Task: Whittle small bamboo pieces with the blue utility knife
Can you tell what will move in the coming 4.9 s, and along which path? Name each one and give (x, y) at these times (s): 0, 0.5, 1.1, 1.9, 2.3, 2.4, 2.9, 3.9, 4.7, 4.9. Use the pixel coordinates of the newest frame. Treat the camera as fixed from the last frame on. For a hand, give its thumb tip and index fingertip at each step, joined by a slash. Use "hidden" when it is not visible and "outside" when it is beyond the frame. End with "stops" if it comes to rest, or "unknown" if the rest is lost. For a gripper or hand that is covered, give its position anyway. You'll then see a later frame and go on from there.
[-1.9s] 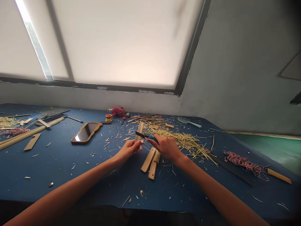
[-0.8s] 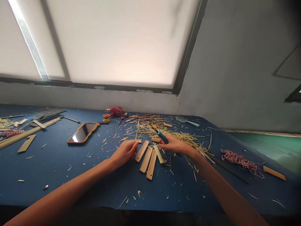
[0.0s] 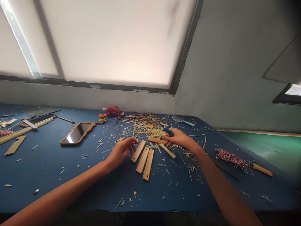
blue utility knife: (167, 131) (165, 131) (170, 131) (170, 133) (161, 135) (157, 136) (153, 142) (152, 137) stops
pale flat bamboo piece: (138, 151) (138, 151) (140, 149) (104, 115) (42, 116) (46, 114) (59, 108) hidden hidden hidden
tan flat bamboo slat: (142, 160) (142, 160) (142, 160) (142, 160) (142, 160) (142, 160) (139, 170) (137, 149) (129, 150) (129, 150)
medium-length tan bamboo slat: (158, 141) (158, 135) (155, 137) (158, 147) (173, 165) (172, 170) stops
left hand: (134, 143)/(139, 144) (147, 165)/(142, 160) (140, 154)/(135, 154) (101, 118)/(104, 121) (53, 117)/(50, 117) unknown
right hand: (164, 138)/(165, 138) (164, 139)/(167, 138) (160, 136)/(168, 134) (160, 135)/(163, 135) (157, 143)/(162, 142) (151, 148)/(155, 145) (150, 157)/(152, 150) (143, 148)/(152, 145) (143, 142)/(152, 143) (141, 141)/(151, 143)

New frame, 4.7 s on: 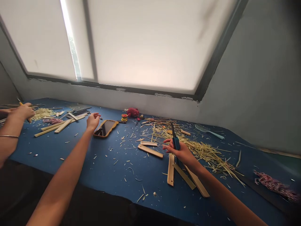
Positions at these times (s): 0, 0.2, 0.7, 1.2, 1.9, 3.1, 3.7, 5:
blue utility knife: (176, 143) (175, 142) (174, 143) (174, 143) (180, 138) (178, 130) (167, 137) (196, 126)
long pale bamboo strip: (51, 129) (51, 129) (55, 126) (59, 124) (85, 104) (164, 128) (159, 126) (168, 131)
left hand: (100, 117)/(98, 115) (78, 121)/(74, 117) unknown
right hand: (165, 146)/(174, 149) (164, 145)/(173, 149) (164, 145)/(171, 150) (164, 145)/(172, 150) (168, 139)/(172, 144) (164, 132)/(173, 137) (164, 140)/(170, 141) (196, 126)/(203, 129)

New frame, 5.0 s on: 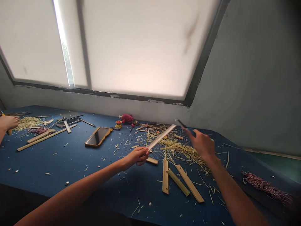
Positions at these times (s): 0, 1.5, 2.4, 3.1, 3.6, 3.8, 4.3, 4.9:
blue utility knife: (187, 130) (165, 144) (198, 136) (178, 140) (171, 150) (181, 133) (196, 143) (180, 190)
short bamboo piece: (142, 149) (142, 149) (142, 149) (142, 149) (142, 149) (142, 149) (145, 149) (140, 142)
bamboo slat with a hole: (166, 176) (166, 176) (166, 176) (166, 176) (166, 176) (166, 176) (166, 176) (168, 161)
greenish bamboo slat: (178, 182) (178, 182) (178, 182) (178, 182) (178, 182) (178, 182) (178, 182) (187, 175)
medium-length tan bamboo slat: (190, 183) (190, 183) (190, 183) (190, 183) (190, 183) (190, 183) (190, 183) (182, 168)
long pale bamboo strip: (161, 137) (156, 139) (154, 135) (152, 139) (161, 143) (180, 144) (198, 159) (190, 151)
left hand: (150, 147)/(148, 154) (150, 150)/(150, 156) (150, 146)/(152, 152) (150, 148)/(153, 154) (159, 160)/(166, 167) (155, 155)/(159, 156) (142, 149)/(141, 149) (138, 146)/(135, 150)
right hand: (187, 131)/(194, 133) (163, 146)/(164, 146) (190, 130)/(190, 136) (178, 131)/(179, 135) (163, 140)/(162, 141) (176, 134)/(176, 133) (189, 145)/(194, 141) (170, 172)/(167, 163)

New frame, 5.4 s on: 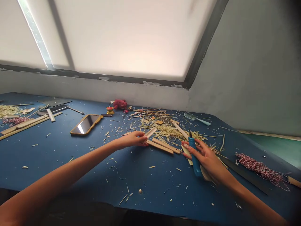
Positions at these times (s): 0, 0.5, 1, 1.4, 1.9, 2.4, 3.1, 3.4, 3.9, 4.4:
blue utility knife: (194, 155) (212, 163) (200, 141) (168, 145) (164, 154) (168, 153) (182, 155) (163, 150) (163, 152) (165, 152)
short bamboo piece: (150, 133) (155, 126) (147, 145) (146, 145) (144, 143) (144, 144) (139, 140) (140, 141) (139, 140) (142, 141)
greenish bamboo slat: (188, 156) (189, 150) stops
medium-length tan bamboo slat: (204, 170) (200, 163) (184, 146) stops
left hand: (151, 138)/(148, 141) (155, 132)/(153, 136) (149, 152)/(150, 152) (147, 153)/(151, 162) (146, 152)/(150, 161) (147, 152)/(148, 162) (142, 148)/(144, 156) stops
right hand: (187, 143)/(189, 136) (196, 163)/(207, 163) (189, 144)/(197, 141) (167, 149)/(161, 138) (165, 161)/(159, 149) (168, 159)/(165, 153) (181, 160)/(181, 153) (162, 155)/(164, 148) (162, 157)/(164, 150) (164, 158)/(170, 155)

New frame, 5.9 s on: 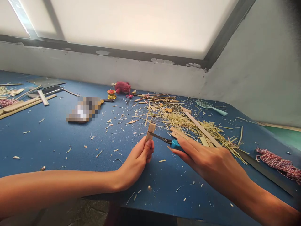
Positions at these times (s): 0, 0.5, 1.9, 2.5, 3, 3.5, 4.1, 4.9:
blue utility knife: (176, 145) (179, 145) (176, 144) (173, 146) (174, 145) (178, 141) (182, 153) (182, 153)
short bamboo piece: (150, 133) (152, 133) (151, 132) (155, 136) (150, 131) (149, 121) (161, 140) (168, 189)
left hand: (153, 140)/(153, 150) (153, 140)/(154, 150) (150, 138)/(152, 149) (153, 139)/(150, 151) (150, 135)/(145, 145) (148, 126)/(144, 138) (157, 140)/(153, 153) (163, 187)/(157, 198)
right hand: (175, 152)/(177, 143) (180, 154)/(181, 144) (174, 151)/(175, 140) (173, 152)/(170, 148) (172, 151)/(171, 152) (176, 146)/(173, 143) (176, 141)/(175, 147) (170, 200)/(173, 213)

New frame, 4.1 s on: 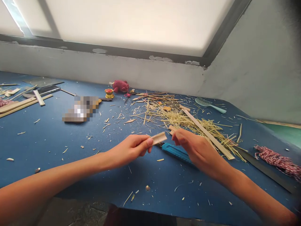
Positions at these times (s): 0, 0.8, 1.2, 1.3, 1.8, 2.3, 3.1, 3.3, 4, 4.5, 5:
short bamboo piece: (158, 139) (165, 189) (168, 196) (166, 185) (159, 162) (155, 141) (155, 146) (153, 162) hidden hidden hidden
left hand: (154, 139)/(150, 153) (160, 187)/(155, 199) (163, 196)/(154, 201) (161, 187)/(155, 189) (162, 167)/(158, 172) (157, 146)/(156, 156) (152, 146)/(150, 153) (153, 156)/(147, 161) (165, 158)/(145, 164) (163, 163)/(149, 163) (154, 162)/(154, 163)
right hand: (174, 139)/(173, 146) (168, 200)/(170, 214) (176, 205)/(174, 215) (175, 196)/(172, 204) (166, 162)/(166, 166) (159, 138)/(162, 145) (157, 146)/(160, 158) (152, 170)/(159, 182) (150, 177)/(151, 191) (158, 175)/(151, 178) (154, 178)/(152, 144)

